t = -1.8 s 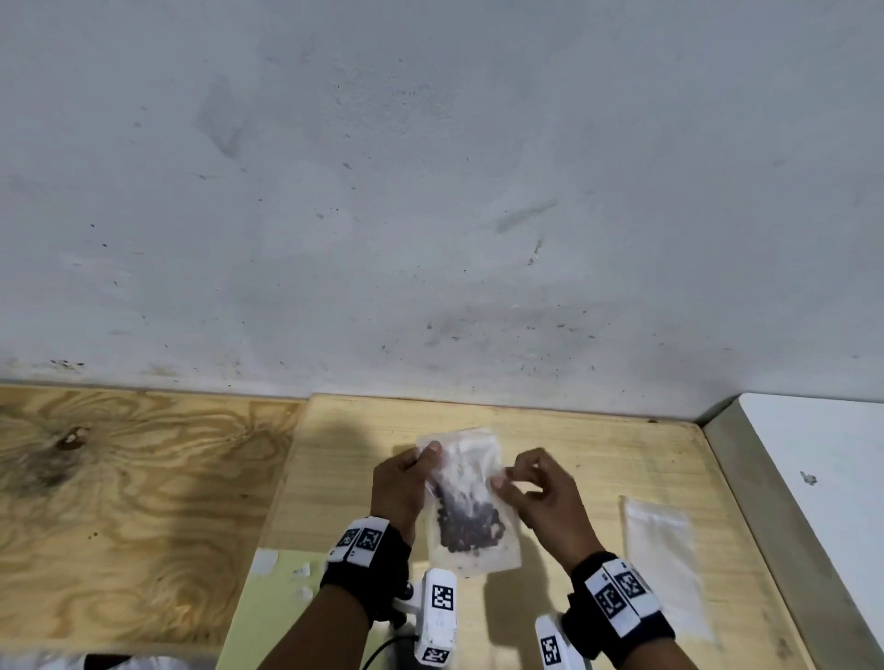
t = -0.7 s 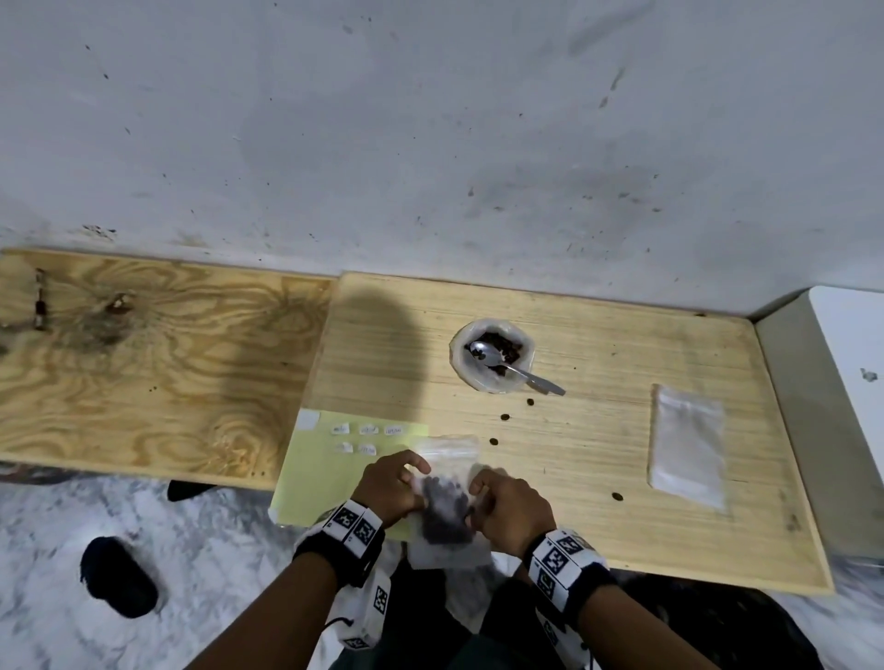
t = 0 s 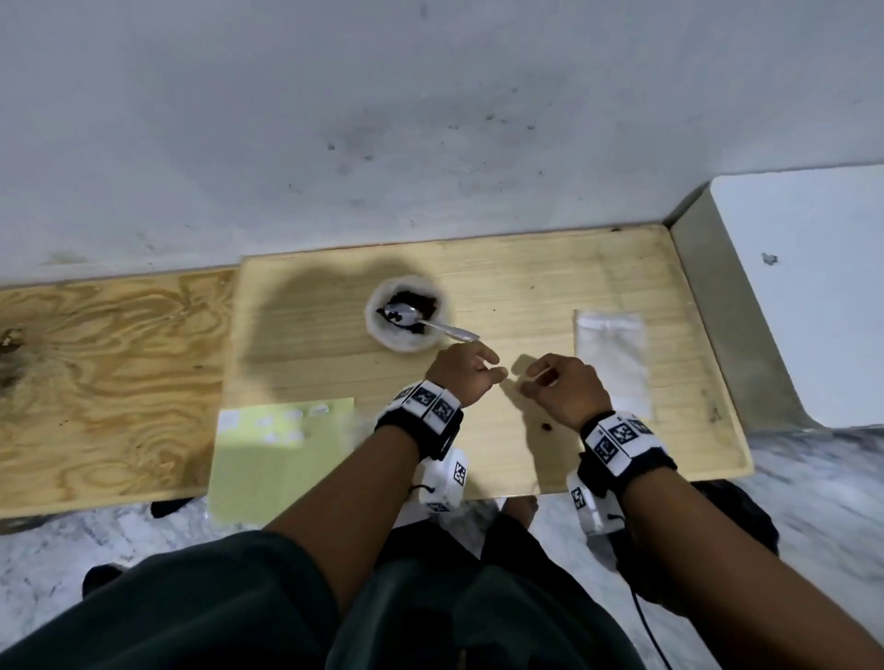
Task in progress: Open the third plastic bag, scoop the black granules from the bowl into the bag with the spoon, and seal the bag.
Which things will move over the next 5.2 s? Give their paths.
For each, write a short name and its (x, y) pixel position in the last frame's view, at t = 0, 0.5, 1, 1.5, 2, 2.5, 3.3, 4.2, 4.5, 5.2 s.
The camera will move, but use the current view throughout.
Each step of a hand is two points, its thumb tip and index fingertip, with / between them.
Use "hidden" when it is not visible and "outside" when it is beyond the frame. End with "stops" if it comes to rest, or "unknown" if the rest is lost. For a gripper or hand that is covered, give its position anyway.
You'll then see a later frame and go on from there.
clear zip bag with a small portion of granules: (613, 362) (610, 360) (609, 348) (478, 342) (368, 334) (378, 344) (392, 341) (406, 323) (393, 329) (403, 330)
left hand: (507, 371)/(495, 366) (597, 367)/(578, 357) (597, 357)/(591, 350) (447, 327)/(472, 323) (367, 331)/(351, 351) (369, 332)/(377, 350) (383, 312)/(369, 352) (418, 363)/(395, 271) (416, 371)/(390, 284) (409, 377)/(395, 287)
right hand: (514, 383)/(527, 379) (612, 377)/(650, 363) (648, 354)/(651, 350) (512, 320)/(514, 295) (399, 345)/(392, 345) (377, 353)/(393, 354) (412, 317)/(417, 322) (421, 322)/(400, 314) (401, 333)/(407, 315) (415, 329)/(409, 329)

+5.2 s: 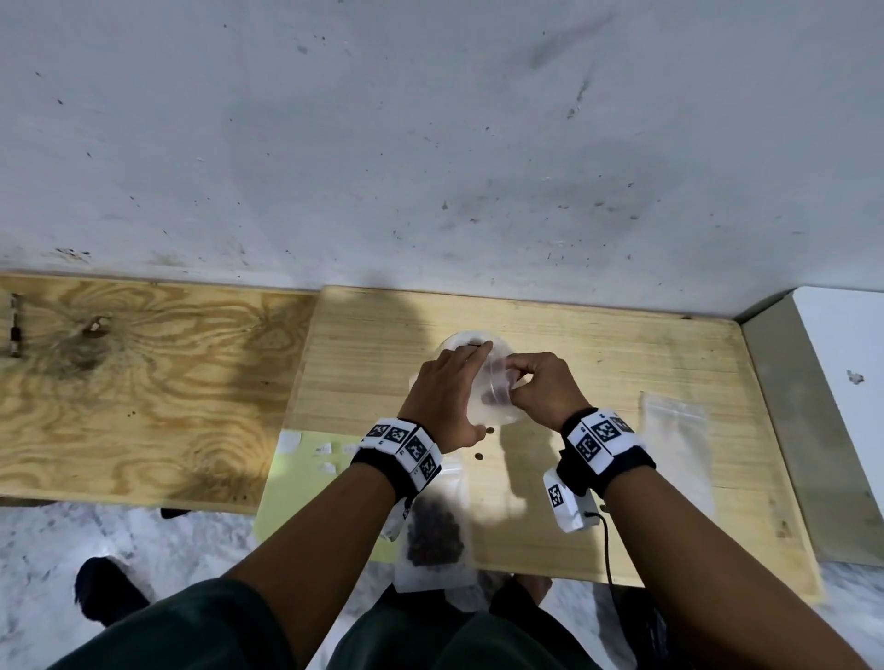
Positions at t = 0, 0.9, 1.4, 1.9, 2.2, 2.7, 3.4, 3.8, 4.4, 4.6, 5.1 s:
clear zip bag with a small portion of granules: (488, 388) (488, 392) (482, 393) (463, 384) (440, 387) (441, 394) (445, 387) stops
metal spoon: (537, 391) (537, 391) (539, 382) (530, 359) (507, 327) (496, 315) (492, 315) (508, 310) (512, 305) (512, 309) (486, 322)
left hand: (486, 435)/(485, 345) (510, 414)/(483, 371) (505, 413)/(477, 373) (484, 402)/(455, 362) (467, 396)/(436, 365) (479, 390)/(451, 364) (477, 388)/(448, 366) (474, 392)/(446, 358) stops
right hand: (502, 390)/(499, 390) (583, 417)/(584, 407) (509, 400)/(520, 395) (528, 378)/(530, 378) (518, 345)/(526, 351) (521, 359)/(532, 371) (520, 369)/(541, 372) (547, 354)/(561, 358) (537, 344)/(555, 350) (536, 351)/(552, 360) (510, 377)/(534, 383)

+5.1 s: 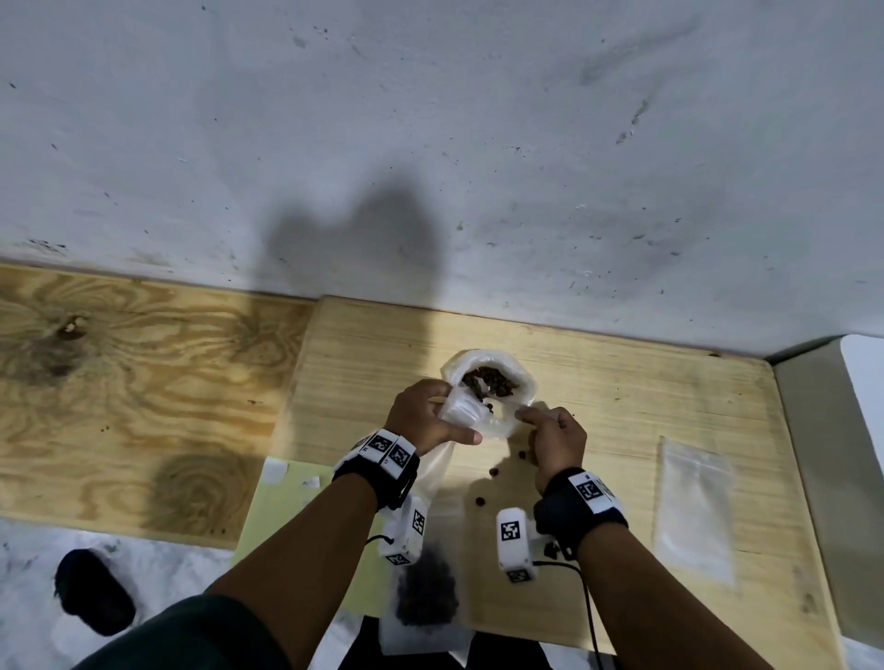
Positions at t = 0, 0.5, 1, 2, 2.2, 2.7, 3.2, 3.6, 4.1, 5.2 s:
clear zip bag with a small portion of granules: (453, 426) (452, 421) (457, 421) (454, 422) (451, 419) (455, 422) (453, 420) (445, 426) (493, 418) (505, 432)
metal spoon: (507, 402) (522, 394) (517, 398) (502, 411) (515, 404) (531, 394) (525, 380) (508, 401) hidden hidden
left hand: (483, 441)/(454, 394) (482, 437)/(446, 385) (488, 439)/(458, 400) (482, 443)/(458, 393) (480, 439)/(449, 388) (486, 438)/(453, 386) (484, 436)/(455, 389) (481, 431)/(450, 375) (534, 434)/(483, 337) (489, 379)/(487, 390)
right hand: (520, 416)/(547, 428) (556, 413)/(583, 422) (538, 408)/(564, 421) (513, 428)/(539, 445) (528, 424)/(557, 440) (564, 406)/(592, 417) (550, 381)/(569, 379) (536, 417)/(542, 424) (509, 391)/(524, 380) (546, 390)/(563, 403)

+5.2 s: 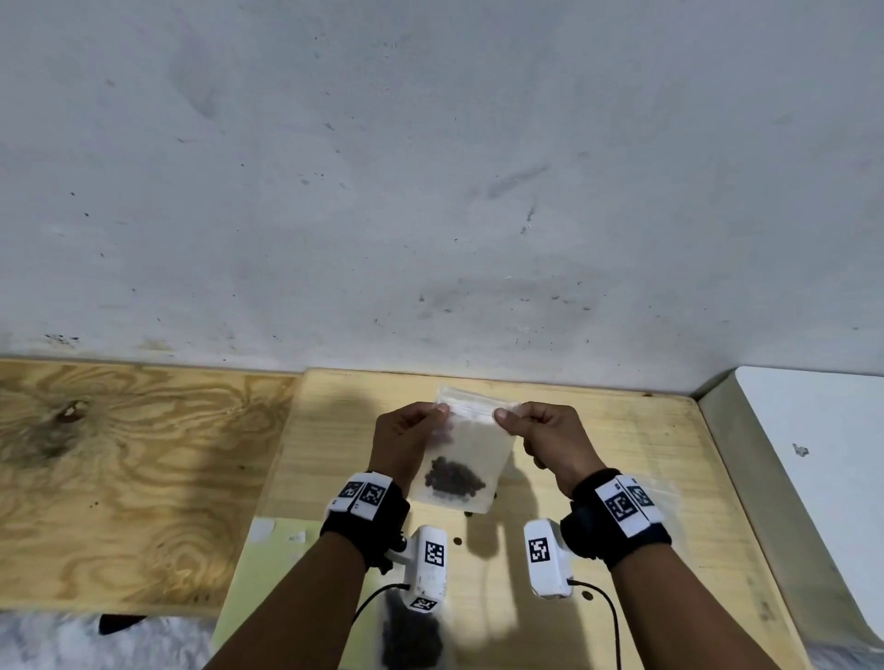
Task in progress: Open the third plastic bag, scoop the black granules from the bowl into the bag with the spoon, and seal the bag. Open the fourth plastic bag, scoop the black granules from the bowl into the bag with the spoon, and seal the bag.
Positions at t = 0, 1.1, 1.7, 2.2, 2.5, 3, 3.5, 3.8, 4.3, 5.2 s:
clear zip bag with a small portion of granules: (466, 450) (406, 620) (414, 615) stops
clear zip bag: (662, 514) (662, 514) (662, 514) (662, 514) (653, 527) (611, 491) (497, 480) (467, 465) (469, 456) (484, 461)
left hand: (449, 408)/(450, 419) (373, 625)/(367, 555) (454, 534)/(439, 499) (654, 522)/(633, 509) (647, 518)/(626, 504) (587, 464)/(600, 459) (485, 453)/(493, 448) (472, 437)/(457, 462) (456, 452)/(467, 465) (477, 456)/(455, 476)
right hand: (496, 414)/(511, 424) (439, 632)/(427, 605) (495, 571)/(496, 551) (676, 540)/(700, 535) (672, 535)/(684, 536) (637, 513)/(650, 497) (528, 494)/(525, 485) (463, 474)/(465, 463) (481, 457)/(480, 465) (500, 448)/(507, 445)

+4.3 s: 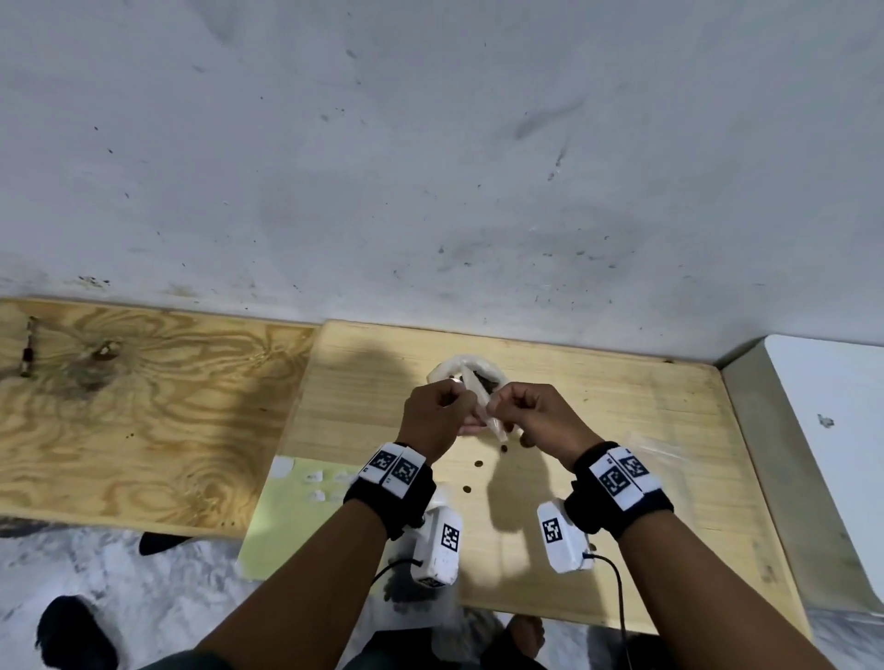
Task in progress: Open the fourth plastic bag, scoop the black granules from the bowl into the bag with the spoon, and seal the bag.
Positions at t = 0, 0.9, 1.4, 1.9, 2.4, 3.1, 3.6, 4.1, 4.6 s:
clear zip bag: (482, 406) (497, 412) (487, 416) (469, 417) (432, 410) (439, 412) stops
metal spoon: (481, 402) (481, 402) (481, 402) (481, 402) (483, 407) (508, 379) (508, 391) (492, 392) (524, 380)
left hand: (469, 402)/(480, 414) (490, 406)/(468, 423) (500, 456)/(488, 367) (480, 442)/(472, 384) (455, 405)/(436, 377) (458, 400)/(449, 390) (466, 416)/(441, 382) (464, 416)/(439, 379) (465, 424)/(443, 382)
right hand: (494, 408)/(493, 415) (513, 401)/(520, 397) (506, 414)/(494, 405) (492, 416)/(485, 409) (494, 408)/(520, 414) (515, 383)/(527, 392) (522, 398)/(533, 412) (510, 401)/(534, 410) (551, 385)/(564, 391)

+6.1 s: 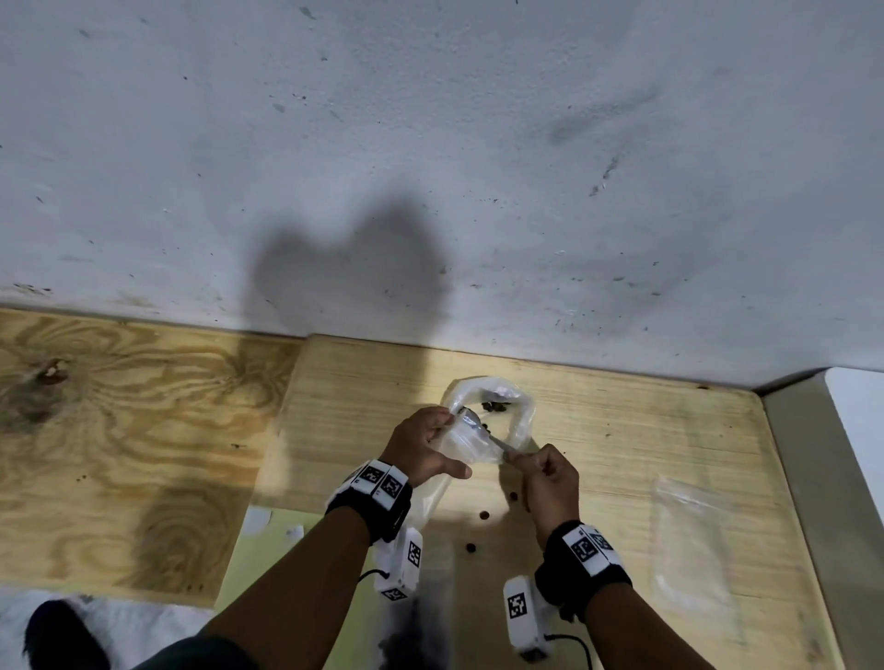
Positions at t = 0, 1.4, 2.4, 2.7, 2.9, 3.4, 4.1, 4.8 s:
metal spoon: (497, 441) (537, 432) (532, 451) (517, 455) (509, 448) (521, 441) (531, 454) (510, 444)
right hand: (514, 457)/(537, 474) (560, 446)/(581, 464) (553, 454)/(569, 462) (536, 468)/(558, 484) (523, 459)/(548, 478) (546, 459)/(574, 478) (560, 462)/(576, 477) (529, 455)/(553, 475)

